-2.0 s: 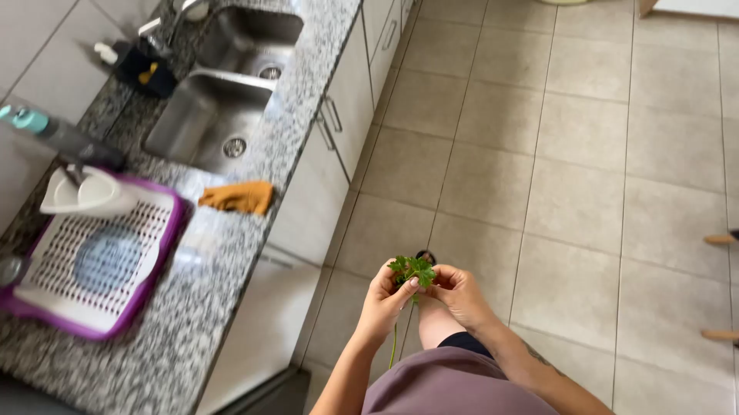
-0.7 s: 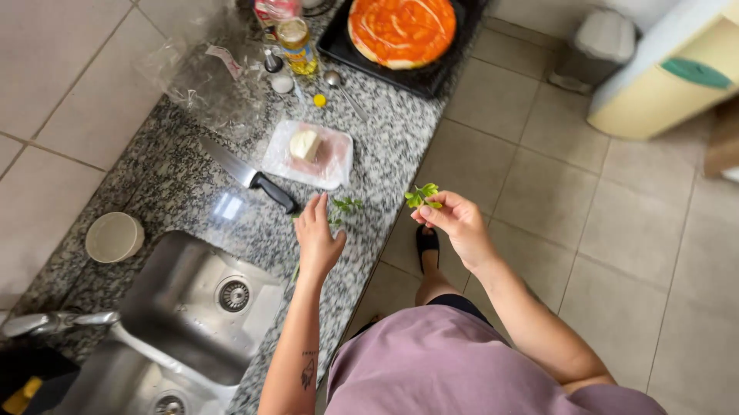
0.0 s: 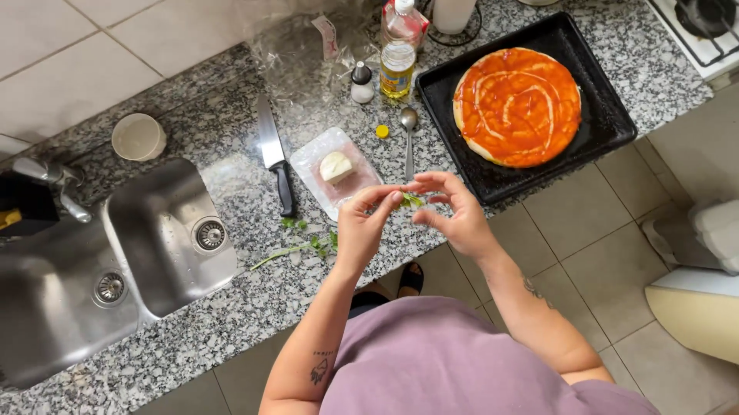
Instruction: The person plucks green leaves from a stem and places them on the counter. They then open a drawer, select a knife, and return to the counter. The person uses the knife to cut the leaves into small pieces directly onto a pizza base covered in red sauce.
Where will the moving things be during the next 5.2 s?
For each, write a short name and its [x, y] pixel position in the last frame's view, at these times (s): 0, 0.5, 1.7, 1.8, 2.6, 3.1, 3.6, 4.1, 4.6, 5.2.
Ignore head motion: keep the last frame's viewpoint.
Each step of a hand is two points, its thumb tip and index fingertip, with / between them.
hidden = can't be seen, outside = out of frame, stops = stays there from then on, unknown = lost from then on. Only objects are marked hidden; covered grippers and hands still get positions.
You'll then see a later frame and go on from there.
green parsley sprig with long stem: [300, 247] [300, 247] [300, 247] [300, 247] [293, 258] [262, 260] [282, 261] [300, 248] [298, 228] [258, 223]
bunch of loose green leaves: [410, 201] [377, 195] [308, 216] [302, 215] [283, 233] hidden hidden hidden [235, 255] [125, 287]
left hand: [405, 193]/[410, 189] [373, 186]/[380, 180] [303, 202]/[311, 201] [297, 211]/[304, 214] [279, 266]/[281, 267] [245, 243]/[253, 237] [258, 244]/[264, 234] [169, 212]/[176, 210] [285, 250]/[275, 222] [264, 228]/[263, 223]
right hand: [407, 219]/[418, 176] [382, 192]/[386, 186] [301, 207]/[305, 200] [298, 209]/[300, 206] [292, 239]/[299, 241] [250, 244]/[249, 241] [257, 246]/[255, 245] [272, 243]/[273, 240] [304, 205]/[305, 206] [277, 226]/[283, 222]

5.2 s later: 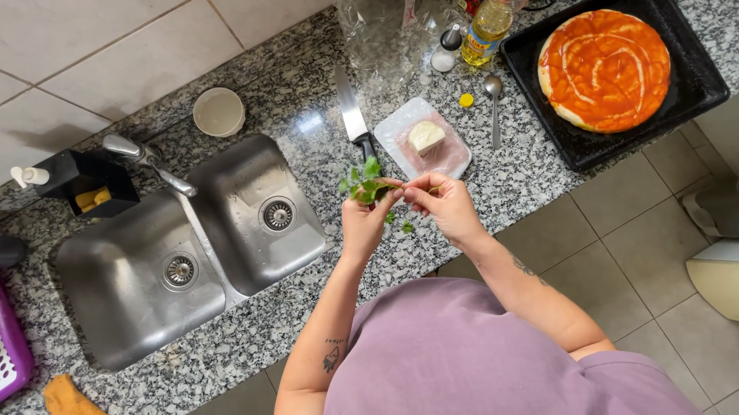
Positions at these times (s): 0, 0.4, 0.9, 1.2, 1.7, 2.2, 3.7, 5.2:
green parsley sprig with long stem: [387, 187] [377, 179] [393, 175] [435, 139] [398, 171] [406, 170] [422, 228] [442, 45]
left hand: [402, 189]/[401, 184] [400, 188]/[401, 183] [404, 201]/[397, 206] [385, 220]/[373, 195] [400, 178]/[415, 163] [405, 174]/[400, 166] [425, 241]/[411, 247] [526, 112]/[521, 53]
right hand: [405, 190]/[407, 187] [395, 185]/[403, 175] [406, 178]/[407, 184] [440, 150]/[436, 144] [415, 170]/[406, 176] [414, 169]/[405, 172] [423, 227]/[418, 226] [548, 265]/[547, 254]

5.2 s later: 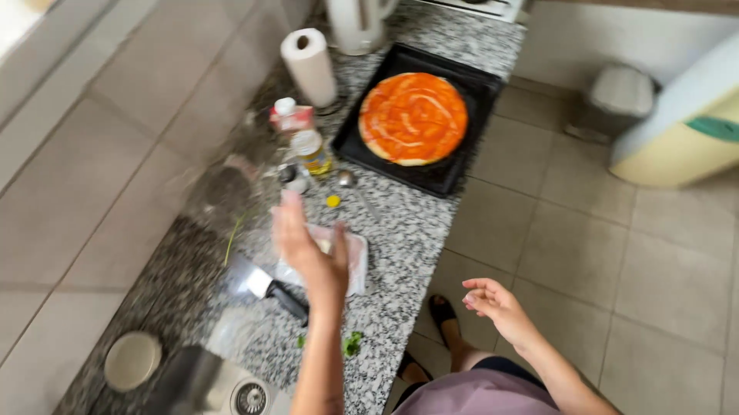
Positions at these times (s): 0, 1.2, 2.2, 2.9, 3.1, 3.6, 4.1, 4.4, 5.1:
white kitchen drawer: hidden [509, 87] [525, 108] [566, 110] [552, 117] stops
white cutlery tray with cutlery: hidden hidden [611, 22] [611, 22] [611, 22] [611, 22] [536, 113] [562, 85] [652, 106]
left hand: [340, 224]/[294, 201] [536, 114]/[521, 98] [581, 115]/[565, 128] [659, 108]/[648, 129] [657, 116]/[638, 131] [581, 151]/[572, 164] [545, 179]/[541, 193] [566, 156]/[558, 165] [684, 204]/[652, 214]
right hand: [469, 299]/[465, 287] [640, 87]/[632, 88] [634, 48]/[619, 48] [643, 81]/[629, 83] [611, 104]/[598, 108] [582, 129]/[580, 128] [598, 115]/[579, 112] [600, 103]/[585, 102] [599, 80]/[592, 85]

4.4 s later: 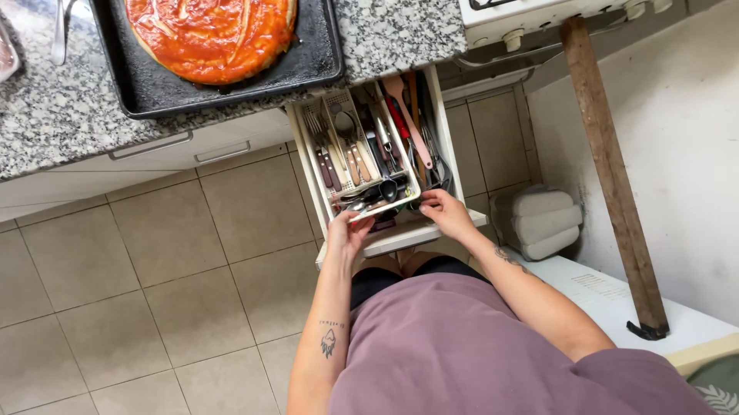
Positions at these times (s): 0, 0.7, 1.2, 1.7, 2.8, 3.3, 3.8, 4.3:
white cutlery tray with cutlery: [356, 152] [304, 260] [281, 308] [310, 264] [344, 166] [353, 148] [344, 150] [344, 150]
left hand: [358, 212]/[354, 212] [311, 337]/[296, 316] [319, 371]/[311, 355] [328, 336]/[320, 317] [336, 238]/[320, 226] [345, 209]/[335, 211] [372, 182]/[354, 174] [398, 144]/[388, 138]
right hand: [422, 208]/[423, 193] [434, 190]/[429, 187] [394, 188]/[403, 163] [422, 169]/[425, 159] [427, 161]/[421, 144] [426, 174]/[420, 158] [383, 182]/[395, 151] [393, 150]/[416, 135]

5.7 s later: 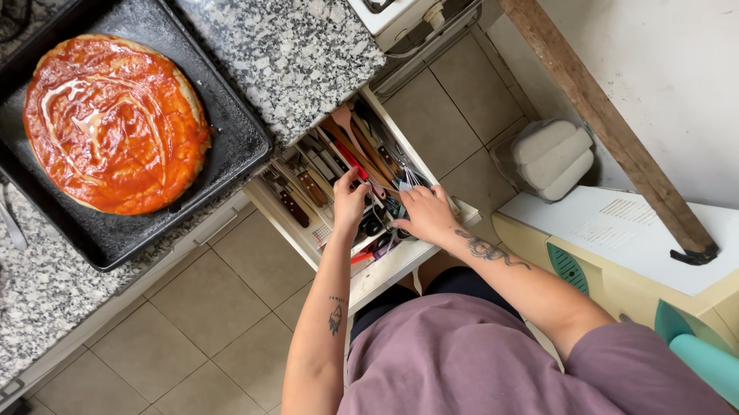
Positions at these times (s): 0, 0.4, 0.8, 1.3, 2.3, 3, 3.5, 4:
small black-handled knife: hidden hidden hidden hidden hidden [322, 182] [332, 186] [355, 193]
pink spatula: [356, 144] [359, 144] [357, 152] [351, 147] [340, 160] stops
left hand: [367, 185]/[355, 170] [380, 204]/[361, 173] [385, 235]/[382, 213] [374, 321]/[369, 305] [377, 330]/[374, 315] [386, 323]/[384, 310] [386, 317]/[384, 303] [395, 311]/[401, 305]
right hand: [393, 222]/[402, 192] [413, 229]/[413, 210] [398, 227]/[389, 204] [379, 205]/[366, 182] [333, 223]/[346, 202] [334, 209]/[344, 195] [334, 202]/[345, 195] [362, 207]/[371, 213]

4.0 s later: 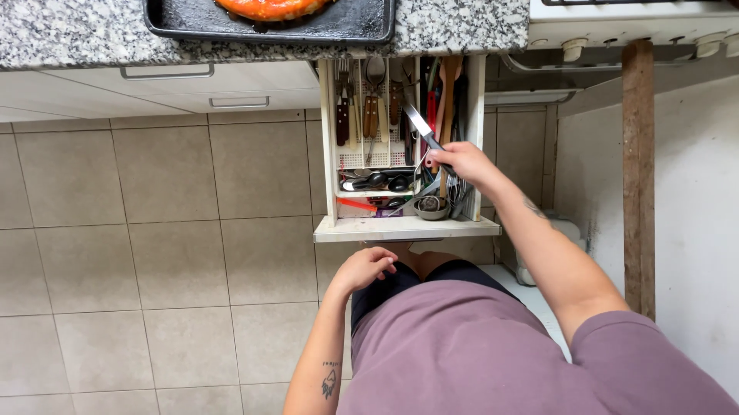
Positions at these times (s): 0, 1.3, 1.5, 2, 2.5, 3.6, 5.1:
small black-handled knife: [428, 138] [250, 101] [176, 101] [68, 2] outside stops
left hand: [391, 261]/[395, 262] [230, 173]/[233, 166] [193, 194]/[196, 187] outside outside outside outside
right hand: [428, 152]/[429, 164] [262, 114]/[254, 111] [186, 116]/[184, 100] [83, 7]/outside outside outside outside

